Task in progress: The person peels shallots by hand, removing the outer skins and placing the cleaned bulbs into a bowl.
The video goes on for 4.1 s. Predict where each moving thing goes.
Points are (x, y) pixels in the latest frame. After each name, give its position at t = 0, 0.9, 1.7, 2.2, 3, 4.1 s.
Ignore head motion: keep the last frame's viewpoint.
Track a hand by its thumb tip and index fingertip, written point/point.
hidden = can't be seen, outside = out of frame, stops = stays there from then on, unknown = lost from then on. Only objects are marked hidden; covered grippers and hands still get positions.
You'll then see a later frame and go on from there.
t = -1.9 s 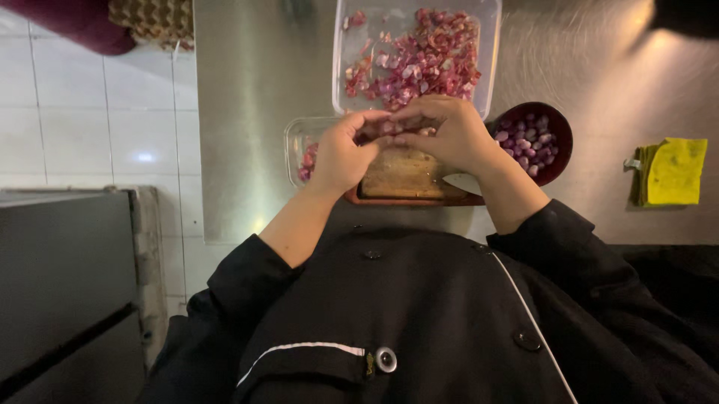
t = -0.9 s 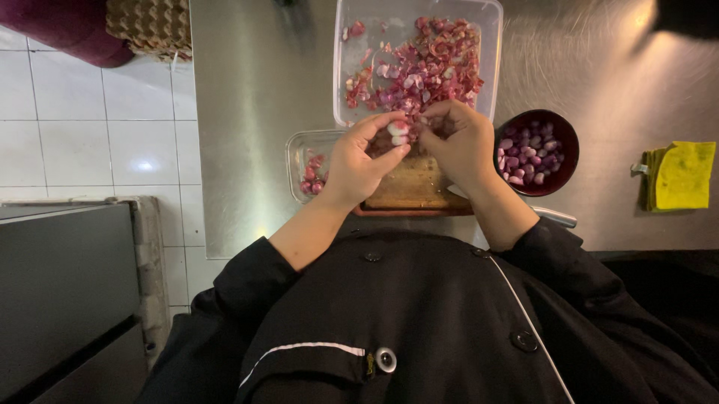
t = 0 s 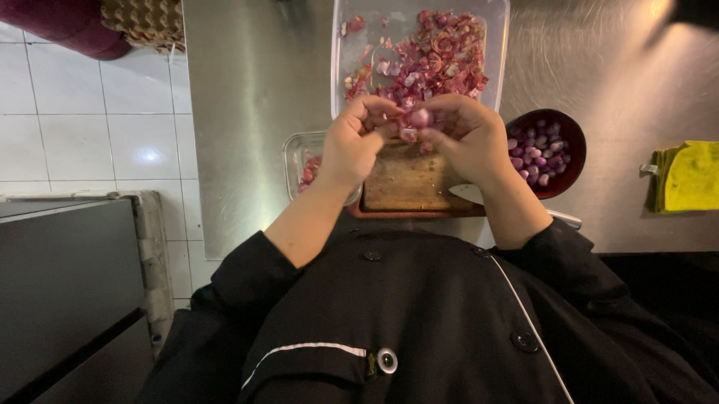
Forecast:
purple shallot bulb: (418, 118) (403, 105) (411, 115) (419, 119) (419, 119) (393, 111)
purple shallot bulb: hidden hidden (432, 115) (445, 118) (447, 124) (449, 109)
left hand: (395, 128)/(397, 112) (407, 116)/(404, 96) (408, 119)/(414, 107) (409, 122)/(417, 107) (413, 122)/(420, 108) (406, 112)/(400, 115)
right hand: (422, 134)/(422, 108) (436, 110)/(457, 76) (432, 123)/(430, 102) (438, 120)/(445, 107) (436, 124)/(451, 120) (445, 122)/(454, 90)

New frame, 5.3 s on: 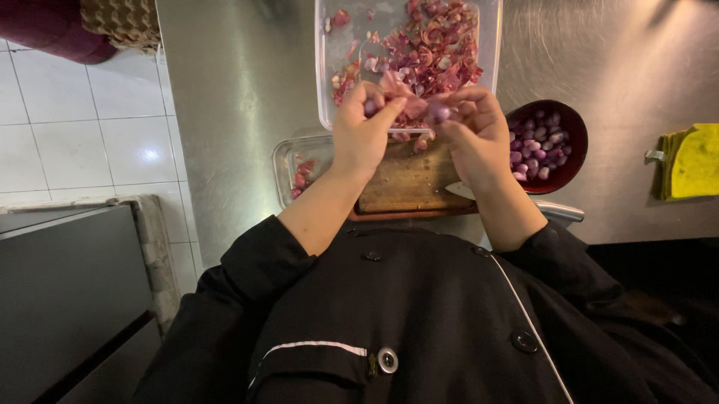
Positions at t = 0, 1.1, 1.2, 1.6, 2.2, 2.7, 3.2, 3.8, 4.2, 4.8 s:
purple shallot bulb: (372, 107) (384, 111) (394, 110) (421, 133) (423, 173) (420, 192) (418, 189) (431, 172) (429, 155) (379, 136)
purple shallot bulb: (440, 113) (456, 117) (457, 117) (453, 151) (456, 188) (453, 197) (449, 191) (459, 190) hidden hidden
left hand: (400, 99)/(380, 108) (393, 103)/(405, 97) (401, 117)/(403, 93) (423, 143)/(428, 121) (421, 182)/(424, 167) (420, 201)/(421, 191) (421, 197)/(417, 189) (419, 167)/(426, 163) (424, 158)/(431, 143) (374, 135)/(380, 132)
right hand: (446, 120)/(453, 98) (431, 105)/(457, 73) (423, 121)/(439, 81) (425, 152)/(430, 131) (428, 186)/(434, 173) (430, 200)/(434, 196) (430, 194)/(438, 189) (440, 185)/(450, 184) (487, 151)/(488, 148) (486, 142)/(488, 132)

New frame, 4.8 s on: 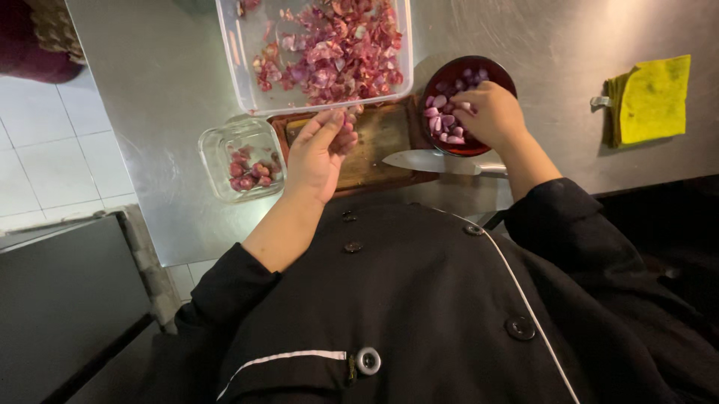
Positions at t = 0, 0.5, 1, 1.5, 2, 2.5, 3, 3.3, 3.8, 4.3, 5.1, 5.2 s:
purple shallot bulb: (340, 118) (331, 124) (331, 104) (340, 101) (347, 100) (350, 101) (348, 102) (351, 100) (355, 101) (336, 94) (409, 68) (392, 72)
purple shallot bulb: hidden hidden hidden (374, 95) (378, 98) (387, 100) (391, 95) (394, 92) (397, 88) hidden hidden hidden
left hand: (335, 118)/(341, 114) (324, 125)/(329, 118) (326, 103)/(335, 103) (339, 100)/(347, 110) (339, 96)/(351, 83) (356, 114)/(353, 89) (353, 110)/(353, 93) (356, 111)/(343, 77) (356, 116)/(355, 88) (341, 94)/(339, 89) (389, 89)/(390, 69) (381, 90)/(379, 74)
right hand: (456, 111)/(458, 100) (430, 101)/(437, 101) (352, 103)/(340, 81) (358, 110)/(351, 94) (360, 111)/(360, 97) (366, 106)/(370, 95) (361, 103)/(351, 93) (368, 92)/(368, 90) (375, 83)/(368, 86) (403, 42)/(392, 43) (418, 79)/(407, 52) (402, 88)/(397, 55)

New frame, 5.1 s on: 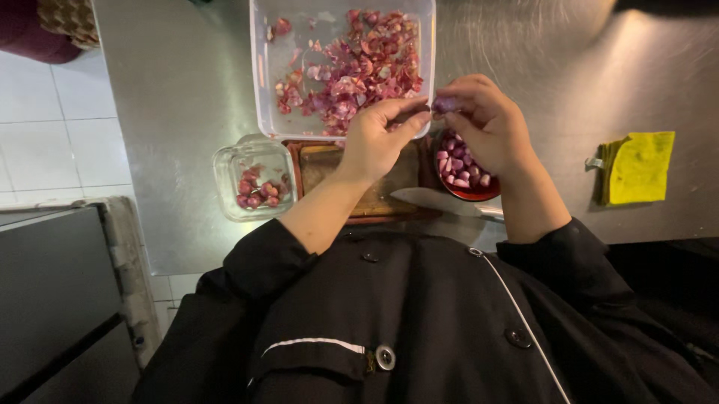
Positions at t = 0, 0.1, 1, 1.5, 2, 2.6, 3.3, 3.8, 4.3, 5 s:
purple shallot bulb: (443, 105) (431, 107) (411, 141) (394, 124) (385, 119) (393, 129) (397, 135) (386, 130) (391, 135) (383, 129)
left hand: (422, 121)/(424, 104) (418, 121)/(418, 107) (405, 157)/(410, 129) (381, 124)/(396, 115) (372, 119)/(376, 108) (384, 125)/(393, 122) (390, 146)/(400, 122) (382, 144)/(385, 112) (391, 153)/(389, 124) (376, 137)/(387, 116)
right hand: (449, 117)/(445, 93) (438, 121)/(440, 94) (417, 150)/(427, 137) (413, 158)/(425, 150) (405, 134)/(402, 104) (402, 146)/(405, 131) (414, 134)/(423, 131) (397, 141)/(401, 122) (404, 131)/(408, 119) (405, 116)/(439, 46)

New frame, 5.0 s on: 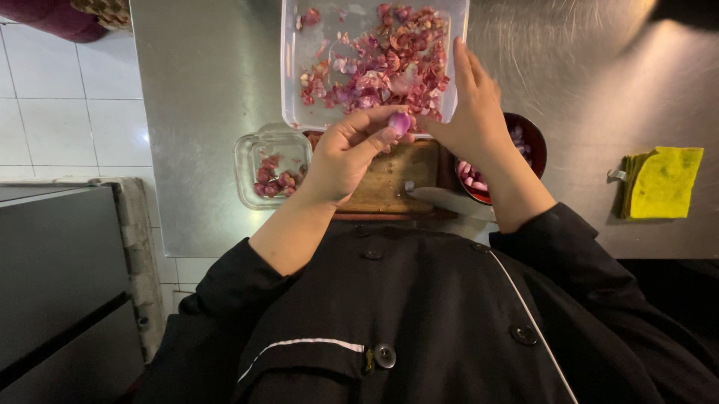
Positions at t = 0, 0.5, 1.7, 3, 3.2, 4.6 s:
purple shallot bulb: (399, 123) (400, 126) (482, 143) hidden hidden hidden
small pale purple shallot: hidden hidden hidden (377, 165) (382, 161) (384, 142)
left hand: (392, 132)/(403, 111) (390, 138)/(392, 120) (485, 151)/(482, 121) (376, 171)/(373, 153) (379, 167)/(375, 156) (380, 146)/(385, 130)
right hand: (421, 112)/(460, 41) (407, 144)/(412, 128) (397, 196)/(394, 177) (380, 173)/(380, 161) (381, 167)/(382, 160) (398, 150)/(396, 136)

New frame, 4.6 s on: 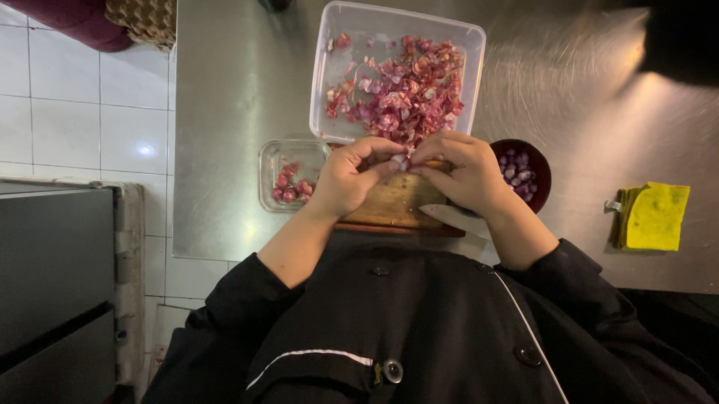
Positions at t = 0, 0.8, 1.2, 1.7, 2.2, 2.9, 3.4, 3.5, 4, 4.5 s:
small pale purple shallot: (401, 163) (412, 171) (418, 175) (420, 183) (422, 176) (424, 182) (428, 177) (426, 179) (430, 177) (433, 186)
left hand: (397, 166)/(403, 151) (406, 174)/(416, 160) (412, 179)/(422, 164) (411, 186)/(424, 173) (414, 180)/(424, 164) (414, 184)/(428, 170) (420, 180)/(430, 164) (418, 182)/(430, 165) (421, 181)/(431, 165) (422, 188)/(434, 173)
right hand: (415, 172)/(415, 159) (419, 183)/(427, 169) (421, 189)/(435, 176) (422, 194)/(434, 181) (425, 187)/(437, 177) (424, 192)/(440, 183) (431, 185)/(441, 186) (430, 186)/(441, 181) (430, 185)/(443, 183) (430, 192)/(452, 178)

